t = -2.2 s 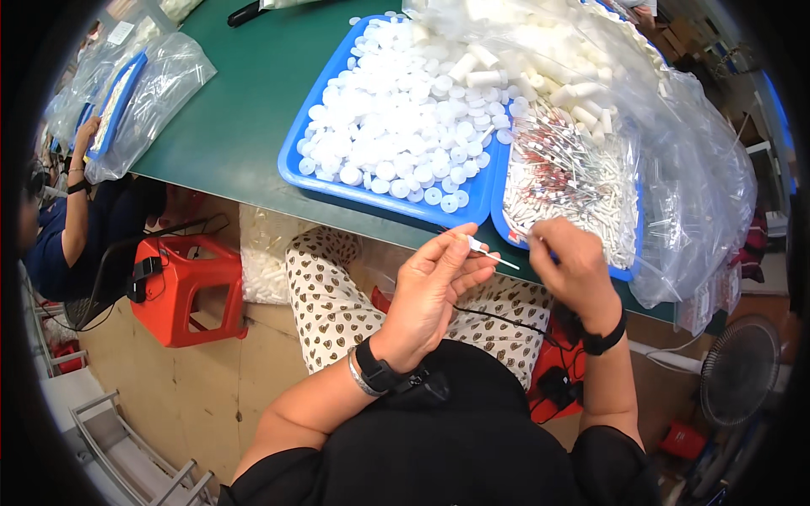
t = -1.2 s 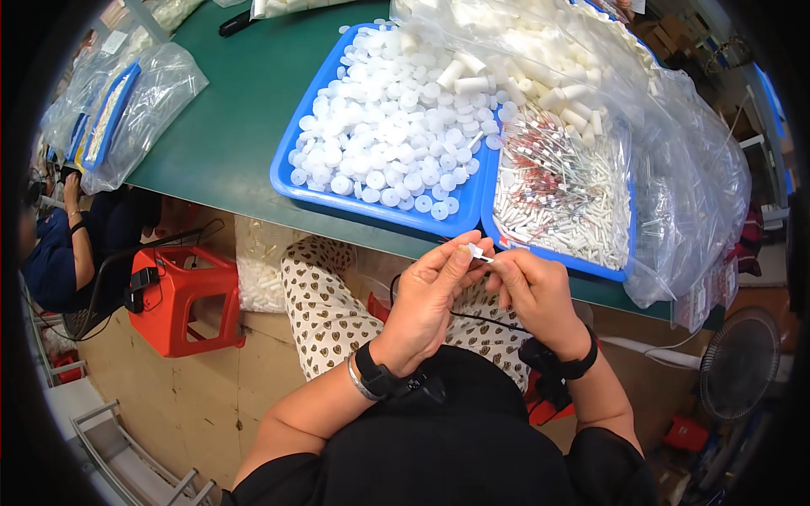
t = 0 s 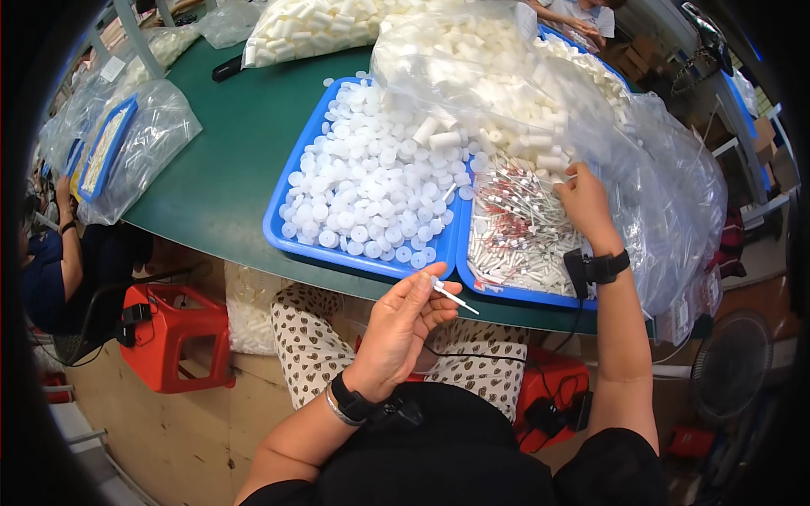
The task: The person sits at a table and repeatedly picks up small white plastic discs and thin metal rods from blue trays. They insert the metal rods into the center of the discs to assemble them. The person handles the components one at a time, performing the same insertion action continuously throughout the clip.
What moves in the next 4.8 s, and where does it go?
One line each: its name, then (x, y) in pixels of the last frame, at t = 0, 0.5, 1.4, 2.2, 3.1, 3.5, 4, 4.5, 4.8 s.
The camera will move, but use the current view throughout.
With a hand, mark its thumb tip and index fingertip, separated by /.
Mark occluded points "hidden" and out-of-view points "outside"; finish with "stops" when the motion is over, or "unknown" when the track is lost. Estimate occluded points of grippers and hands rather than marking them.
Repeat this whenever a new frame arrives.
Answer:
white plastic disc with metal rod: (442, 290) (481, 309) (479, 335) (446, 322) (436, 321) (449, 344) (449, 336) (436, 331) (432, 338)
small white sleeve: (456, 300) (489, 327) hidden hidden hidden hidden hidden hidden hidden
white foam cylinder: (564, 180) (498, 313) (478, 348) (467, 331) (458, 320) (463, 343) (463, 336) (449, 334) (441, 341)
clear plastic tube: hidden hidden hidden (624, 235) (487, 323) hidden hidden hidden hidden
left hand: (422, 276)/(444, 269) (470, 302)/(488, 294) (472, 323)/(482, 319) (462, 316)/(474, 323) (458, 317)/(463, 309) (480, 350)/(493, 317) (449, 320)/(480, 302) (428, 310)/(460, 297) (425, 318)/(454, 314)
right hand: (561, 180)/(570, 172) (508, 312)/(493, 295) (488, 338)/(489, 331) (626, 245)/(625, 229) (481, 340)/(487, 317) (467, 350)/(466, 335) (457, 342)/(463, 324) (444, 346)/(450, 321) (436, 350)/(442, 333)

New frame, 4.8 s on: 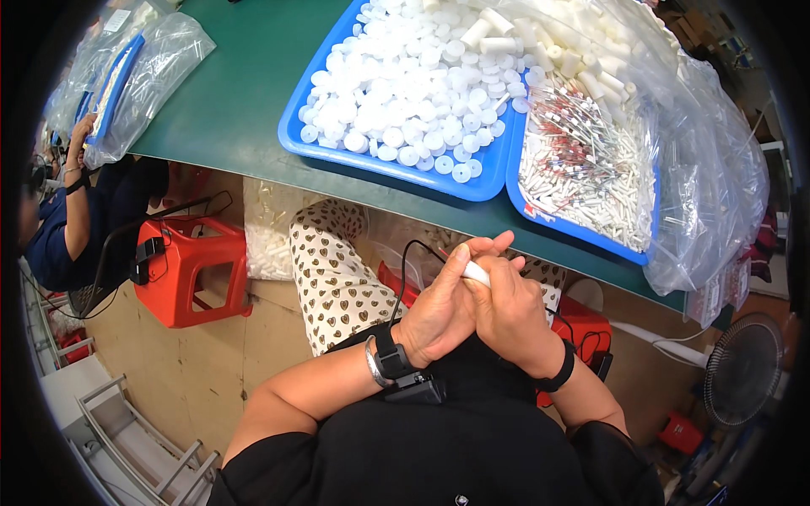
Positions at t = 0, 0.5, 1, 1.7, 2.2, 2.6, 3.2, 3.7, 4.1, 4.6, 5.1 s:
white plastic disc with metal rod: (468, 268) (465, 262) (468, 259) (454, 268) (452, 270) (454, 288) hidden hidden hidden hidden hidden
white foam cylinder: (478, 273) (479, 269) (474, 264) (467, 281) (455, 273) (456, 290) hidden hidden hidden hidden hidden
white plastic disc: hidden hidden hidden hidden hidden hidden hidden hidden hidden (497, 210) (493, 229)
thin metal rod with wires: hidden hidden hidden hidden hidden hidden hidden hidden (598, 194) (540, 232) (535, 239)
left hand: (463, 245)/(497, 243) (458, 238)/(495, 230) (449, 238)/(494, 232) (432, 238)/(483, 242) (441, 250)/(475, 257) (451, 259)/(474, 261) (454, 267)/(466, 268) (470, 164)/(477, 145) (468, 153)/(476, 131) (484, 198)/(509, 194) (479, 215)/(502, 211)
right hand: (472, 284)/(480, 264) (469, 277)/(479, 250) (469, 271)/(475, 254) (479, 262)/(456, 290) (457, 275)/(456, 274) (454, 281)/(451, 286) (502, 287)/(506, 277) (589, 209)/(585, 200) (598, 200)/(605, 189) (546, 247)/(555, 239) (543, 250)/(550, 248)

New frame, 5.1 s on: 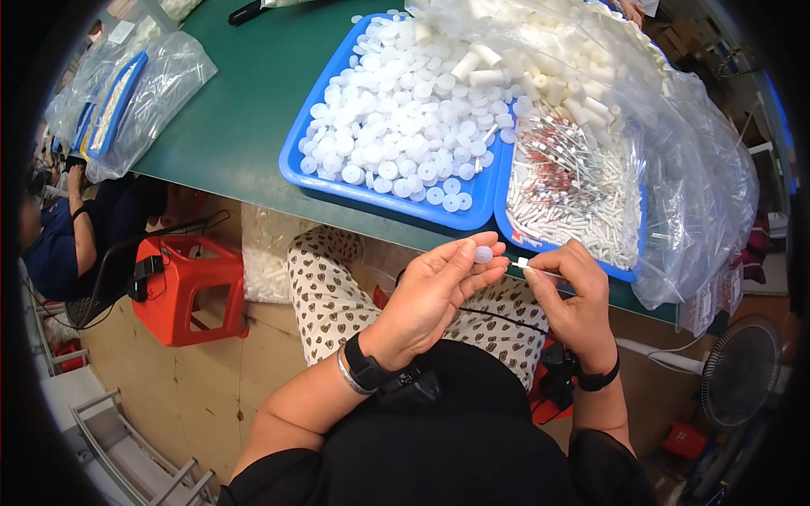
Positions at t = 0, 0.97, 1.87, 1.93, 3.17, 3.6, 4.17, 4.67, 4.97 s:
white plastic disc: (482, 254) (490, 256) (488, 258) (491, 260) (494, 264) (481, 256) (474, 224) (473, 227) (493, 239)
thin metal rod with wires: (523, 263) (524, 266) (517, 272) (514, 275) (502, 270) (502, 271) (499, 234) (496, 236) (502, 245)
small white sleeve: hidden hidden hidden hidden hidden hidden (534, 243) (525, 246) (507, 248)
left hand: (469, 242)/(491, 237) (479, 248)/(491, 238) (473, 248)/(490, 242) (476, 248)/(493, 244) (482, 258)/(501, 253) (468, 251)/(488, 243) (460, 217)/(480, 204) (459, 219)/(478, 209) (486, 238)/(497, 215)
right hand: (530, 273)/(537, 271) (535, 275)/(540, 274) (535, 282)/(533, 273) (532, 283)/(532, 275) (517, 273)/(510, 274) (544, 228)/(550, 228) (540, 249)/(542, 242) (534, 253)/(538, 244) (518, 246)/(509, 260)

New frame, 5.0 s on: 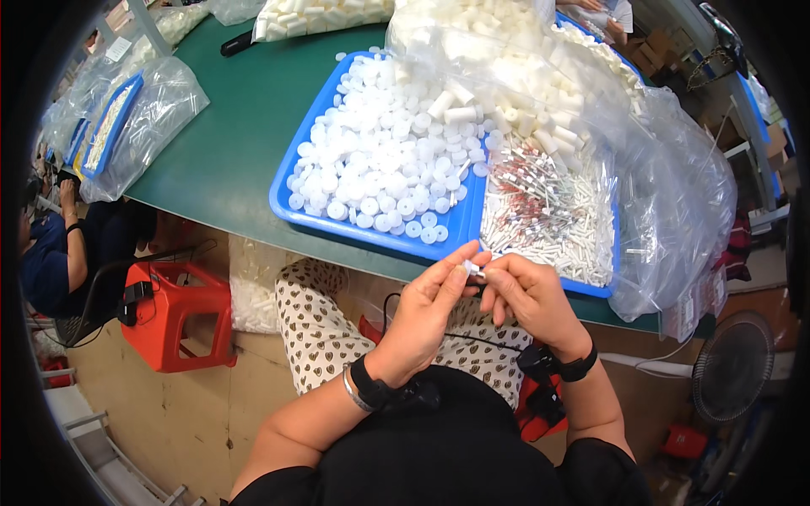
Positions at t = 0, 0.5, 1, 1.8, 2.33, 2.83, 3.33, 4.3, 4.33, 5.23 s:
white plastic disc: (468, 267) (460, 273) (452, 270) (472, 290) (469, 302) (449, 301) (451, 295) (448, 309) (448, 309) (438, 309)
thin metal rod with wires: (477, 272) (477, 288) (470, 286) (484, 311) (483, 319) (483, 327) (492, 308) hidden hidden hidden
small white sleeve: (482, 275) (481, 291) (472, 289) (487, 316) hidden hidden hidden hidden hidden hidden
white foam cylinder: hidden (561, 158) (581, 172) (487, 304) (480, 314) (467, 314) (473, 303) (463, 313) (461, 311) (451, 312)
clear plastic tube: hidden hidden hidden hidden hidden (614, 272) (513, 309) hidden hidden hidden
left hand: (461, 267)/(472, 245) (448, 267)/(470, 259) (441, 262)/(465, 258) (461, 283)/(482, 281) (483, 318)/(485, 281) (464, 295)/(476, 300) (463, 282)/(474, 293) (453, 296)/(476, 273) (449, 293)/(474, 271) (431, 290)/(462, 273)
right hand: (492, 272)/(485, 286) (562, 165)/(563, 160) (579, 173)/(587, 169) (492, 306)/(491, 300) (512, 306)/(508, 298) (623, 275)/(619, 263) (518, 316)/(522, 293) (457, 321)/(457, 300) (457, 319)/(459, 298) (448, 321)/(449, 300)

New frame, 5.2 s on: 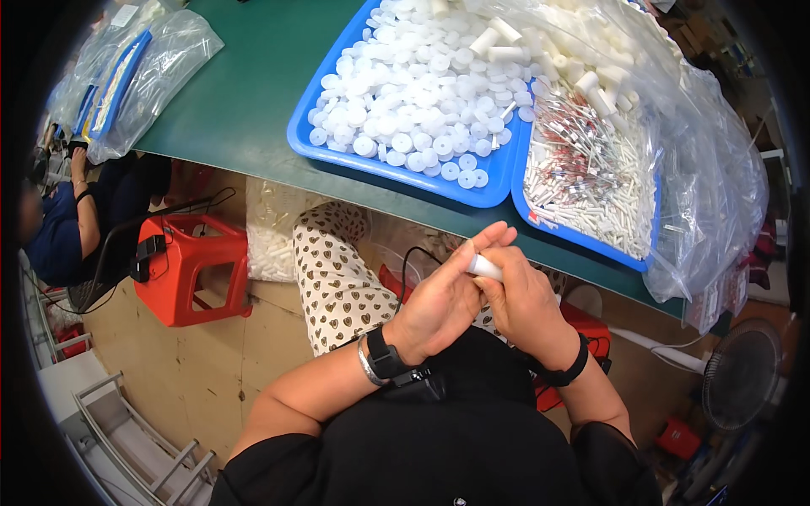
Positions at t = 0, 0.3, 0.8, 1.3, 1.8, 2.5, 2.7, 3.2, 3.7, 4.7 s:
white foam cylinder: (486, 267) (480, 271) (468, 273) (459, 279) (459, 280) hidden hidden hidden hidden hidden
thin metal rod with wires: hidden hidden hidden hidden hidden hidden hidden hidden (602, 170) (515, 258)
left hand: (466, 240)/(500, 225) (453, 241)/(494, 229) (444, 247)/(486, 240) (446, 260)/(480, 258) (448, 257)/(480, 260) (464, 287)/(474, 293) (470, 271)/(484, 266) (470, 167)/(479, 140) (458, 157)/(469, 136) (458, 217)/(487, 218)
right hand: (482, 277)/(486, 254) (473, 278)/(476, 262) (470, 274)/(460, 276) (456, 283)/(453, 282) (459, 279)/(449, 284) (446, 260)/(451, 245) (471, 282)/(476, 286) (594, 161)/(602, 169) (607, 174)/(612, 170) (529, 267)/(527, 262)

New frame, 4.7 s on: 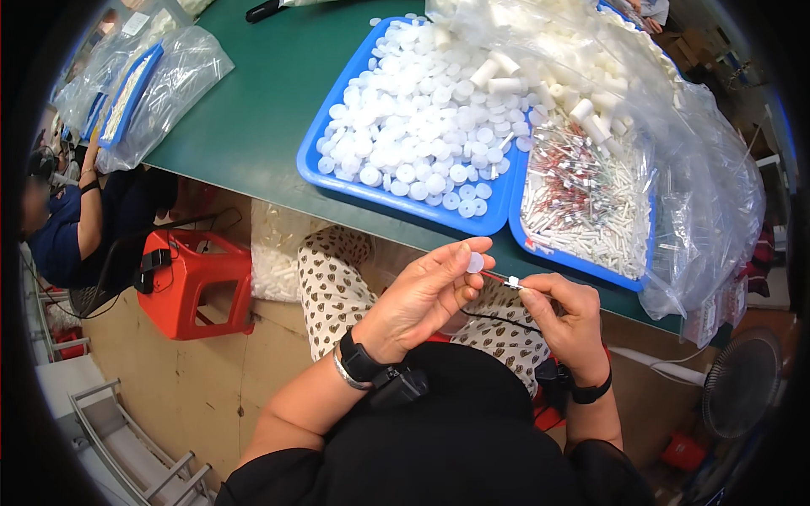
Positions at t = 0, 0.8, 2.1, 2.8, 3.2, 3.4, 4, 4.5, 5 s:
white plastic disc: (473, 262) (489, 277) (484, 275) (485, 252) (480, 251) (481, 251) (500, 274) stops
thin metal rod with wires: (511, 282) (500, 281) (509, 284) (514, 258) (509, 259) (509, 259) (506, 278) stops
left hand: (458, 245)/(485, 245) (478, 271)/(498, 267) (473, 265)/(488, 260) (474, 246)/(491, 237) (468, 243)/(484, 237) (470, 244)/(486, 237) (501, 279)/(506, 255) (500, 283)/(509, 261) (492, 276)/(507, 265)
right hand: (525, 291)/(523, 286) (512, 285)/(512, 281) (574, 239)/(575, 234) (551, 268)/(554, 260) (547, 269)/(553, 263) (544, 270)/(550, 263) (511, 284)/(516, 275) (512, 283)/(515, 280) (513, 282)/(511, 280)

